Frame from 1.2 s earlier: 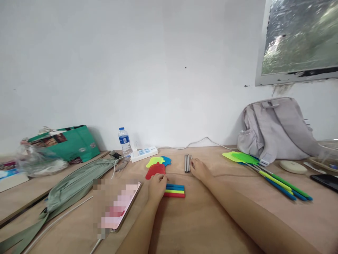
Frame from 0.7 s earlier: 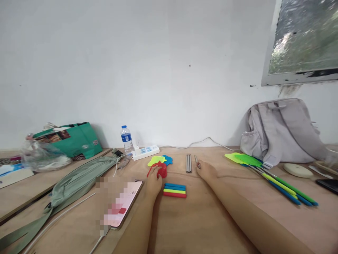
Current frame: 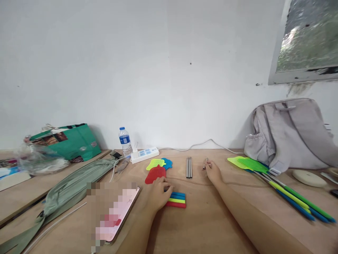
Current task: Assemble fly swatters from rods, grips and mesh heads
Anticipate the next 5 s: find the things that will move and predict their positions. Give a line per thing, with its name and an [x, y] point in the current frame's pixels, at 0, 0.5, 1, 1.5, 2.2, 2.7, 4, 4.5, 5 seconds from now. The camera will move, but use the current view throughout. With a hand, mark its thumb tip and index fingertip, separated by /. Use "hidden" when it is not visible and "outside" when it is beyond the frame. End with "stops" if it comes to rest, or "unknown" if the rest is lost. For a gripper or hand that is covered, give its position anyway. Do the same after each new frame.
red handle grip: [176, 205] [176, 205] [176, 205] [177, 205] [179, 208] [180, 211] [189, 204] [192, 195] [197, 199]
telescopic metal rod: [206, 163] [214, 161] [221, 172] [231, 188] [230, 186] [223, 190] hidden [212, 190] [216, 192]
left hand: [171, 185]/[172, 190] [173, 196]/[178, 194] [174, 192]/[178, 190] [182, 205]/[184, 198] [184, 212]/[185, 207] [183, 212]/[185, 206] [192, 204]/[194, 205] [195, 197]/[194, 197] [199, 201]/[201, 196]
right hand: [205, 164]/[203, 164] [210, 163]/[214, 164] unknown

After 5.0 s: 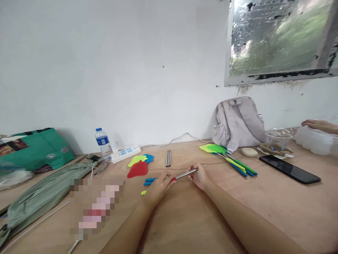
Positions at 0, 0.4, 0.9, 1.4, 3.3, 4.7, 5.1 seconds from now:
red mesh swatter head: [138, 169] [138, 169] [138, 169] [141, 168] [140, 163] [164, 182] [163, 183]
red handle grip: [173, 180] [179, 182] [183, 180] [187, 178] hidden [200, 179] [199, 180]
telescopic metal rod: [189, 173] [189, 175] [194, 174] [197, 166] [180, 169] [187, 173] [186, 177]
left hand: [174, 181]/[177, 178] [180, 184]/[181, 180] [181, 184]/[185, 180] [136, 167]/[138, 165] [137, 169]/[139, 161] [159, 168]/[154, 166] [159, 169]/[153, 166]
right hand: [191, 167]/[190, 169] [185, 171]/[183, 174] [181, 171]/[177, 179] [186, 165]/[188, 172] [182, 173]/[183, 179] [192, 178]/[187, 176] [191, 181]/[185, 178]

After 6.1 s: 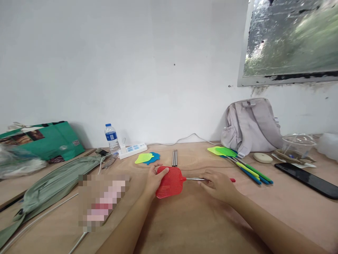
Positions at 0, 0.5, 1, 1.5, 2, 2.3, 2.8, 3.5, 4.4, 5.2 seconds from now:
red mesh swatter head: [170, 182] [170, 184] [172, 188] [173, 185] [166, 169] [165, 171] [159, 169] [142, 163] [112, 163] [102, 159]
red handle grip: [231, 181] [232, 182] [231, 183] [231, 184] [228, 194] [229, 192] [226, 181] [226, 187] [202, 177] [204, 177]
telescopic metal rod: [196, 179] [197, 182] [199, 186] [199, 186] [193, 182] [194, 183] [189, 177] [185, 176] [168, 170] [161, 168]
left hand: [170, 168]/[163, 165] [173, 173]/[172, 168] [180, 183]/[179, 175] [179, 183]/[178, 173] [184, 183]/[185, 179] [179, 182]/[184, 179] [173, 177]/[176, 176] [177, 177]/[185, 171] [151, 169]/[158, 168] [153, 167]/[153, 166]
right hand: [201, 183]/[198, 182] [201, 186]/[200, 183] [201, 189]/[201, 190] [197, 189]/[200, 190] [194, 185]/[187, 182] [194, 186]/[185, 181] [196, 182]/[190, 177] [195, 182]/[187, 175] [200, 179]/[193, 175] [201, 178]/[197, 176]

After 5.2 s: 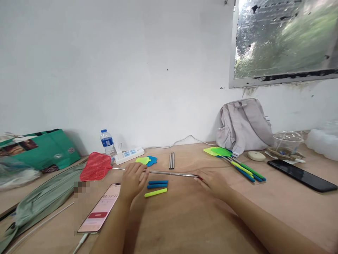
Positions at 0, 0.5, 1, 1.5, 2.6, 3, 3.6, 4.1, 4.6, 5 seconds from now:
red mesh swatter head: [97, 167] [79, 167] [61, 175] [50, 177] [83, 178] [76, 182] [87, 181] [90, 178] [95, 171] [109, 171]
red handle grip: [200, 179] [193, 179] [205, 172] [211, 170] [227, 164] [234, 163] [227, 167] [225, 167] [221, 169] [226, 167]
telescopic metal rod: [157, 172] [145, 174] [153, 173] [151, 173] [168, 171] [169, 172] [171, 172] [170, 171] [170, 169] [175, 167]
left hand: [149, 172]/[149, 171] [166, 178]/[171, 175] [151, 174]/[153, 172] [143, 174]/[145, 173] [106, 167]/[110, 173] [94, 176]/[103, 179] [110, 169]/[112, 179] [109, 169]/[117, 174] [123, 164]/[127, 166] [111, 165]/[123, 163]
right hand: [197, 180]/[193, 178] [194, 181]/[190, 179] [204, 174]/[201, 174] [210, 172]/[206, 171] [223, 165]/[225, 166] [232, 162]/[235, 166] [224, 168]/[229, 172] [223, 168]/[228, 172] [218, 169]/[223, 173] [223, 165]/[226, 168]

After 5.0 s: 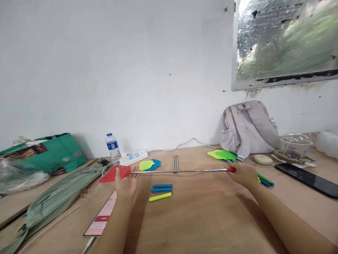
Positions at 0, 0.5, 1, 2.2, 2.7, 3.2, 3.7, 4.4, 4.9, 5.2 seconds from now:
red mesh swatter head: [115, 174] [121, 175] [123, 177] [159, 178] [157, 175] [193, 144] [222, 153] stops
red handle grip: [231, 170] [239, 169] [240, 169] [204, 185] [198, 188] [225, 162] [244, 167] [259, 179] stops
telescopic metal rod: [180, 171] [184, 172] [187, 171] [188, 181] [184, 182] [212, 155] [236, 162] [240, 166] stops
left hand: [117, 168]/[128, 166] [119, 175]/[114, 171] [123, 175]/[122, 170] [157, 178]/[153, 174] [154, 173]/[153, 169] [151, 169]/[153, 166] [153, 174]/[154, 177] [159, 177]/[159, 180] [152, 178]/[155, 179] [159, 183]/[162, 185]
right hand: [228, 169]/[232, 172] [235, 170]/[239, 173] [235, 170]/[243, 175] [198, 191]/[203, 194] [193, 195]/[195, 191] [224, 164]/[221, 160] [242, 169]/[242, 166] [188, 180]/[183, 178] [180, 174]/[177, 173] [183, 174]/[184, 174]

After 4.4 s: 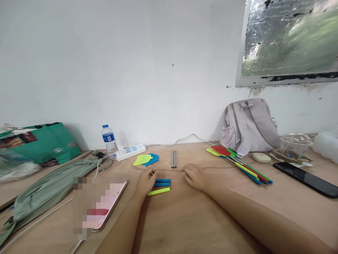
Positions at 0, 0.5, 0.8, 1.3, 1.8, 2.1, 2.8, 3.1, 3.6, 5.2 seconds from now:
telescopic metal rod: [176, 159] [176, 159] [179, 160] [199, 165] [206, 180] [206, 179] [219, 195] [214, 186] [201, 183] hidden
yellow handle grip: [159, 191] [159, 191] [159, 191] [165, 192] [179, 184] [180, 182] [202, 197] [200, 188] [189, 187] hidden
left hand: [157, 172]/[158, 175] [150, 172]/[153, 173] [157, 177]/[161, 180] [164, 196]/[160, 193] [177, 190]/[175, 191] [177, 188]/[177, 188] [196, 205]/[200, 202] [193, 200]/[197, 198] [186, 190]/[188, 183] [153, 171]/[153, 167]
right hand: [187, 175]/[181, 173] [178, 169]/[176, 168] [182, 169]/[183, 169] [199, 169]/[198, 173] [202, 170]/[195, 179] [199, 174]/[195, 179] [198, 190]/[196, 197] [195, 186]/[195, 192] [206, 170]/[208, 178] unknown

